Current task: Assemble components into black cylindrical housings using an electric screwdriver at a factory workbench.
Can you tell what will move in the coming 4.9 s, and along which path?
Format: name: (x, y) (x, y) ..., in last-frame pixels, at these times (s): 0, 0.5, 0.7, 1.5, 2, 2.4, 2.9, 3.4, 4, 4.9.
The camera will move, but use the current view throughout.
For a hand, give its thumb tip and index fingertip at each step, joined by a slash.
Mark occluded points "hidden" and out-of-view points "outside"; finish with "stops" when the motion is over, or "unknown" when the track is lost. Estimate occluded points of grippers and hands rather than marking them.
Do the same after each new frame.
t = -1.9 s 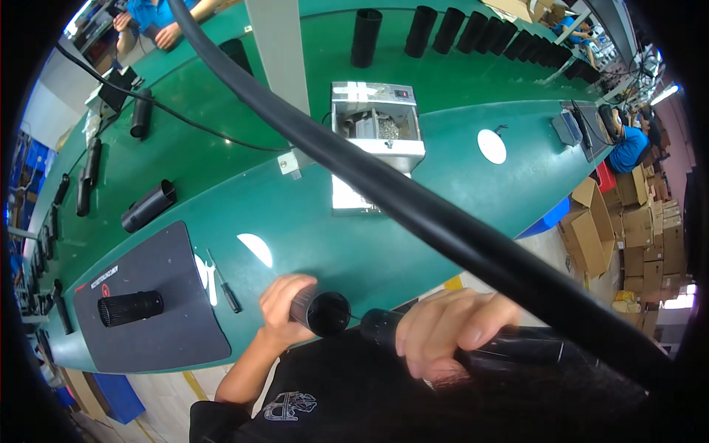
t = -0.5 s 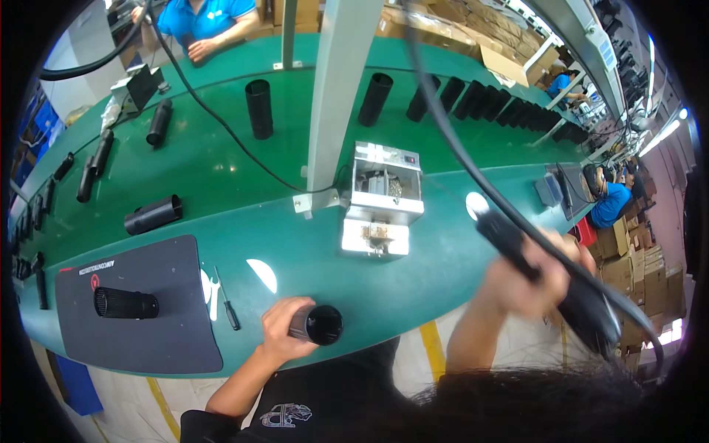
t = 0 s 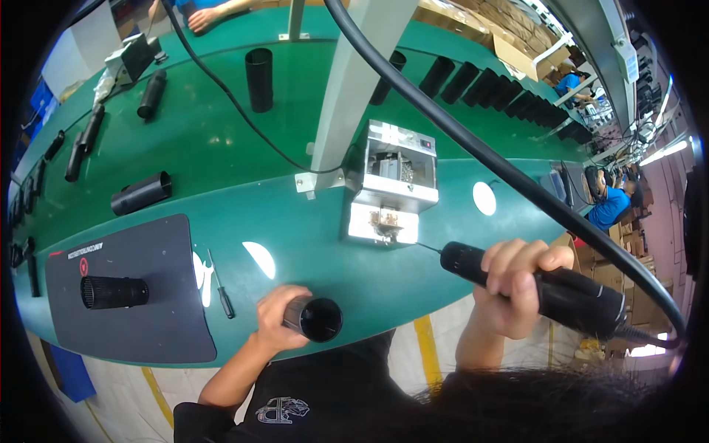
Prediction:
black electric screwdriver: (534, 288) (526, 299) (540, 348) (486, 348) (480, 346) (465, 346) (457, 350) (460, 347) (544, 283) (526, 290)
black cylindrical housing: (312, 317) (311, 322) (315, 327) (322, 326) (324, 325) (324, 324) (324, 326) (321, 328) (284, 303) (304, 320)
left hand: (317, 314)/(306, 292) (318, 314)/(305, 293) (320, 313)/(309, 295) (328, 315)/(314, 294) (327, 314)/(316, 292) (328, 315)/(314, 294) (326, 316)/(314, 295) (325, 317)/(313, 295) (294, 298)/(270, 272) (307, 309)/(293, 291)
right hand: (526, 277)/(545, 261) (527, 304)/(548, 281) (594, 367)/(602, 346) (494, 388)/(519, 360) (470, 388)/(500, 362) (450, 385)/(483, 359) (429, 386)/(467, 364) (423, 380)/(465, 358) (553, 280)/(573, 258) (512, 280)/(541, 256)

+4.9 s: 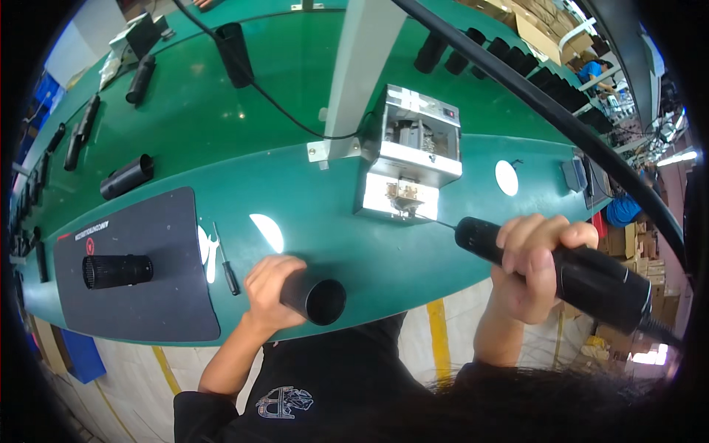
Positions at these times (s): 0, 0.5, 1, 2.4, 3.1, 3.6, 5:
black electric screwdriver: (554, 269) (556, 329) (470, 358) (555, 302) (566, 192) (523, 93) (445, 410)
black cylindrical housing: (312, 297) (311, 300) (302, 304) (266, 284) (310, 292) (309, 291) (301, 327)
left hand: (315, 285)/(301, 265) (315, 287)/(299, 266) (315, 289)/(296, 268) (290, 292)/(272, 258) (323, 295)/(301, 268) (322, 292)/(298, 267) (319, 308)/(292, 288)
right hand: (539, 258)/(570, 233) (566, 360)/(605, 321) (476, 403)/(507, 376) (560, 310)/(589, 292) (548, 170)/(563, 136) (500, 74)/(492, 47) (413, 442)/(416, 428)

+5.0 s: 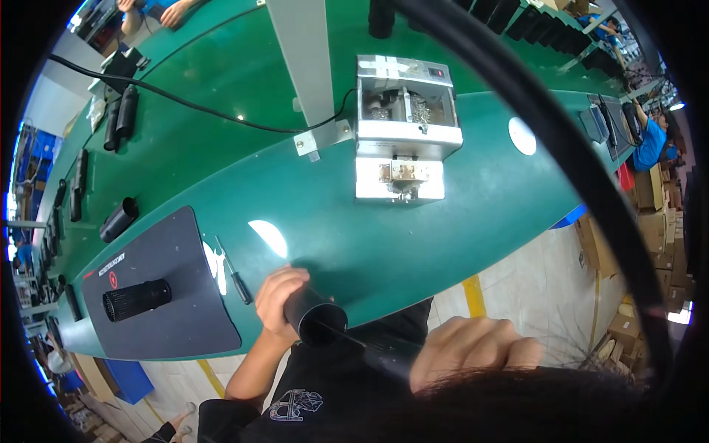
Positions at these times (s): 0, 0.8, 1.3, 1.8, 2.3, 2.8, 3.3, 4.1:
black electric screwdriver: (465, 371) (443, 382) (445, 384) (443, 387) (446, 387) (586, 320) (578, 289) (556, 411)
black cylindrical housing: (315, 317) (321, 318) (314, 322) (315, 324) (321, 320) (276, 286) (313, 316) (311, 326)
left hand: (330, 296)/(299, 280) (330, 295)/(304, 284) (327, 296)/(299, 285) (328, 298)/(301, 286) (331, 293)/(302, 280) (314, 291)/(270, 262) (332, 289)/(302, 279) (338, 307)/(299, 294)
right hand: (437, 411)/(438, 396) (435, 434)/(443, 407) (469, 424)/(450, 409) (517, 373)/(424, 411) (405, 368)/(410, 372) (603, 343)/(634, 317) (551, 265)/(599, 233) unknown

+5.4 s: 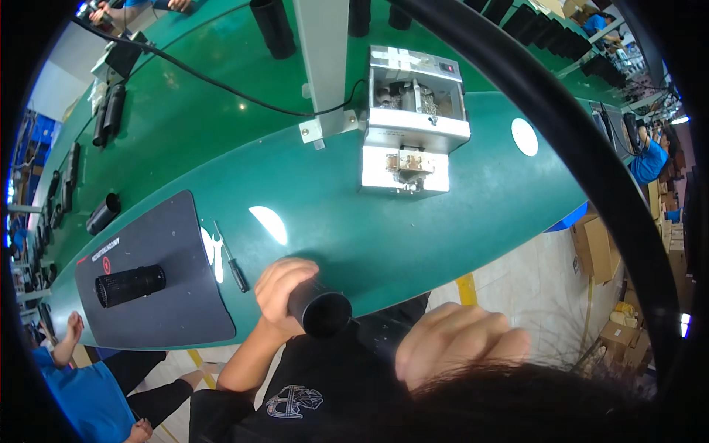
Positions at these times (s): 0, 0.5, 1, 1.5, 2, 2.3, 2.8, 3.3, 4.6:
black electric screwdriver: (454, 357) (513, 346) (542, 228) (537, 244) (513, 255) (548, 258) (549, 191) (538, 174) (583, 219)
black cylindrical housing: (319, 309) (326, 290) (271, 228) (192, 131) (166, 158) stops
black cylindrical housing: (273, 28) (273, 28) (273, 28) (273, 28) (252, 29) (220, 41) (311, 285) (318, 279) (313, 257)
left hand: (332, 288)/(310, 272) (332, 286)/(316, 255) (274, 247)/(277, 219) (209, 158)/(196, 134) (267, 45)/(225, 36) (199, 62)/(196, 69) (337, 275)/(308, 249) (341, 273)/(312, 245) (326, 264)/(299, 238)
right hand: (460, 401)/(487, 376) (528, 371)/(565, 331) (508, 213)/(535, 198) (508, 221)/(533, 211) (504, 243)/(526, 235) (531, 246)/(550, 236) (515, 192)/(547, 159) (501, 169)/(527, 137) (544, 220)/(573, 185)

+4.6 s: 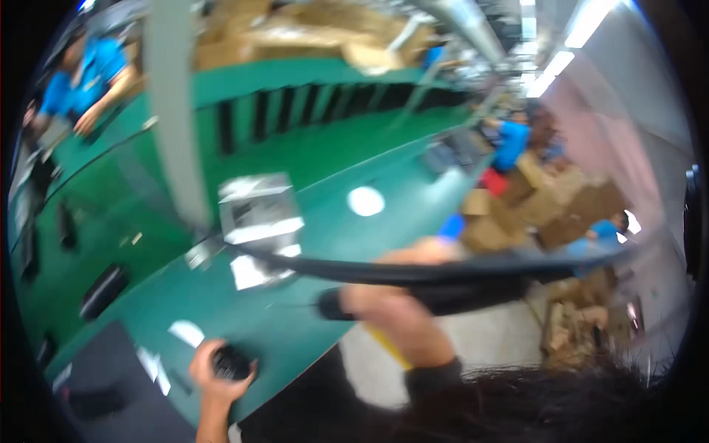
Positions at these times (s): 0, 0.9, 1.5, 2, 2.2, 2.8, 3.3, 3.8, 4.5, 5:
black electric screwdriver: (421, 297) (369, 358) (360, 365) (438, 329) (401, 291) (383, 266) (485, 371) (383, 396) (356, 396) (423, 296)
black cylindrical housing: (229, 363) (254, 380) (253, 381) (245, 376) (246, 378) (248, 386) (259, 397) (255, 397) (253, 395) (244, 394)
left hand: (249, 364)/(219, 346) (265, 370)/(238, 356) (265, 367)/(236, 357) (258, 366)/(229, 356) (259, 370)/(229, 357) (262, 375)/(224, 370) (269, 390)/(240, 373) (262, 387)/(238, 374) (265, 386)/(237, 373) (260, 392)/(225, 369)
right hand: (376, 313)/(406, 270) (403, 366)/(387, 365) (338, 396)/(361, 366) (441, 327)/(464, 303) (370, 278)/(401, 250) (343, 261)/(365, 231) (539, 330)/(539, 337) (350, 430)/(373, 403) (328, 430)/(351, 408) (412, 294)/(438, 268)

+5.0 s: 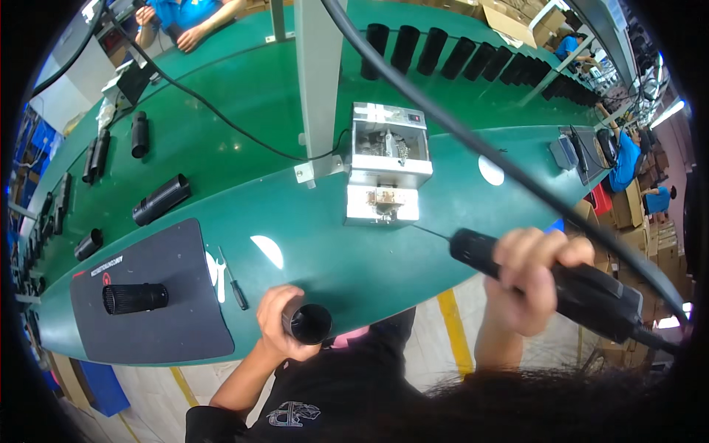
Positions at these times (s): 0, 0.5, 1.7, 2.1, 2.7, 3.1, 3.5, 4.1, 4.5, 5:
black electric screwdriver: (545, 282) (531, 278) (438, 349) (497, 342) (530, 278) (520, 259) (537, 333) (441, 346) (427, 347) (518, 327)
black cylindrical housing: (306, 321) (309, 311) (326, 306) (332, 309) (309, 313) (322, 305) (323, 307) (319, 314) (317, 315) (323, 275)
left hand: (322, 323)/(297, 290) (330, 307)/(292, 289) (343, 309)/(332, 288) (344, 303)/(324, 278) (329, 312)/(301, 284) (333, 300)/(314, 277) (333, 300)/(316, 278) (336, 302)/(314, 286) (336, 301)/(312, 286) (331, 289)/(322, 257)
right hand: (537, 275)/(568, 257) (520, 274)/(547, 251) (409, 327)/(415, 327) (560, 349)/(549, 341) (525, 285)/(559, 258) (499, 253)/(529, 222) (608, 370)/(593, 363) (371, 350)/(396, 359) (376, 356)/(388, 354) (523, 363)/(530, 347)

